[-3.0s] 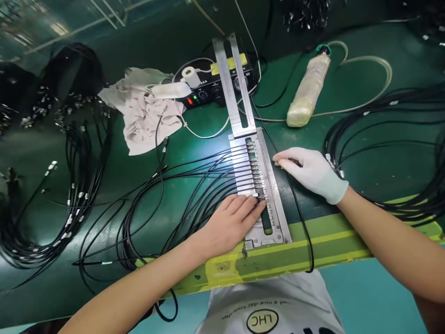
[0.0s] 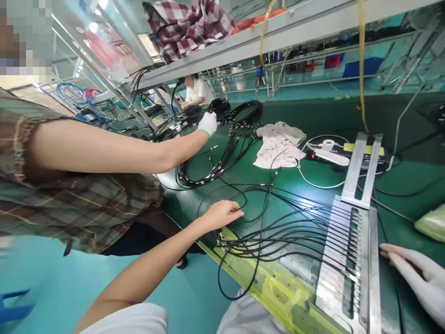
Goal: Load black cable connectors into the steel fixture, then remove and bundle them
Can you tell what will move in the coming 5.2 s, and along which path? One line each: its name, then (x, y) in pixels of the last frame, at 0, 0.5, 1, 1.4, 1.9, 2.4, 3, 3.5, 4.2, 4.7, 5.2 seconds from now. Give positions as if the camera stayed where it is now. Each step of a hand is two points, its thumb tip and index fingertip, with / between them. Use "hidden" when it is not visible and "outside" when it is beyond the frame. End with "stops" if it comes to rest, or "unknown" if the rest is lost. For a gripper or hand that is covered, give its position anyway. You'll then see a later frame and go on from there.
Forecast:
bundle of black cables: (268, 232) (267, 228) (266, 226) (264, 227) (263, 228) (261, 227) (257, 228) (259, 226) (265, 225) (261, 229) (261, 229)
left hand: (245, 211)/(240, 212) (214, 218)/(209, 223) (239, 183)/(235, 182) (232, 180)/(231, 177) (236, 183)/(231, 183) (255, 246)/(249, 247) (296, 216)/(283, 194) (270, 247)/(278, 242) (284, 262)/(286, 256) outside outside

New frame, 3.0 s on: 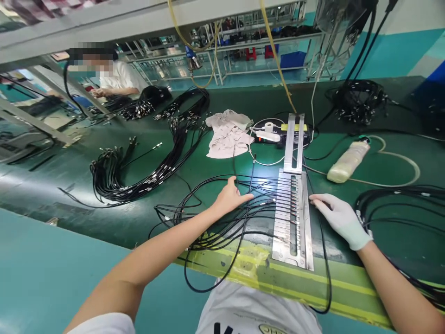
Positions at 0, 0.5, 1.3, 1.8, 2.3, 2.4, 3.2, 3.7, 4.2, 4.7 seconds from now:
left hand: (249, 196)/(237, 179) (227, 230)/(234, 223) (244, 239)/(246, 233) (259, 301)/(273, 304) (273, 295)/(272, 290) (271, 307)/(269, 301) (258, 221)/(263, 218) (268, 197)/(257, 192) (263, 184)/(252, 189) (260, 194)/(255, 190)
right hand: (316, 202)/(312, 198) (317, 201)/(312, 198) (317, 201)/(312, 197) (316, 200)/(311, 198) (316, 202)/(311, 199) (316, 202)/(310, 199) (317, 201)/(312, 197) (317, 201)/(311, 194) (312, 209)/(302, 198) (312, 207)/(303, 197)

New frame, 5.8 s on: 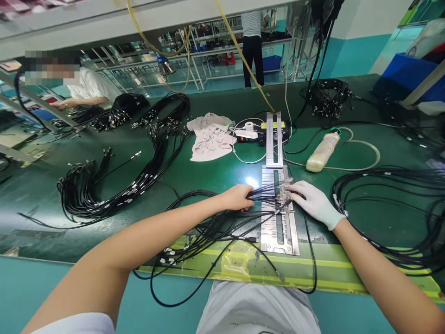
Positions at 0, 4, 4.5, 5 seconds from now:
bundle of black cables: (209, 223) (298, 246) (263, 233) (276, 245)
left hand: (257, 205)/(253, 202) (235, 300)/(240, 298) (227, 217)/(225, 206) (227, 196)/(225, 195)
right hand: (293, 195)/(287, 188) (346, 277)/(367, 309) unknown

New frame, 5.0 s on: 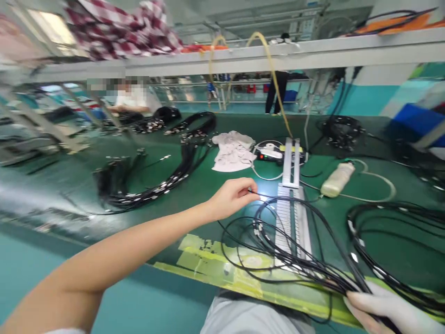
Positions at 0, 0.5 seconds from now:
bundle of black cables: (299, 255) (308, 261)
left hand: (263, 201)/(258, 201) (288, 215)/(285, 214)
right hand: (353, 295)/outside (343, 284)/(326, 301)

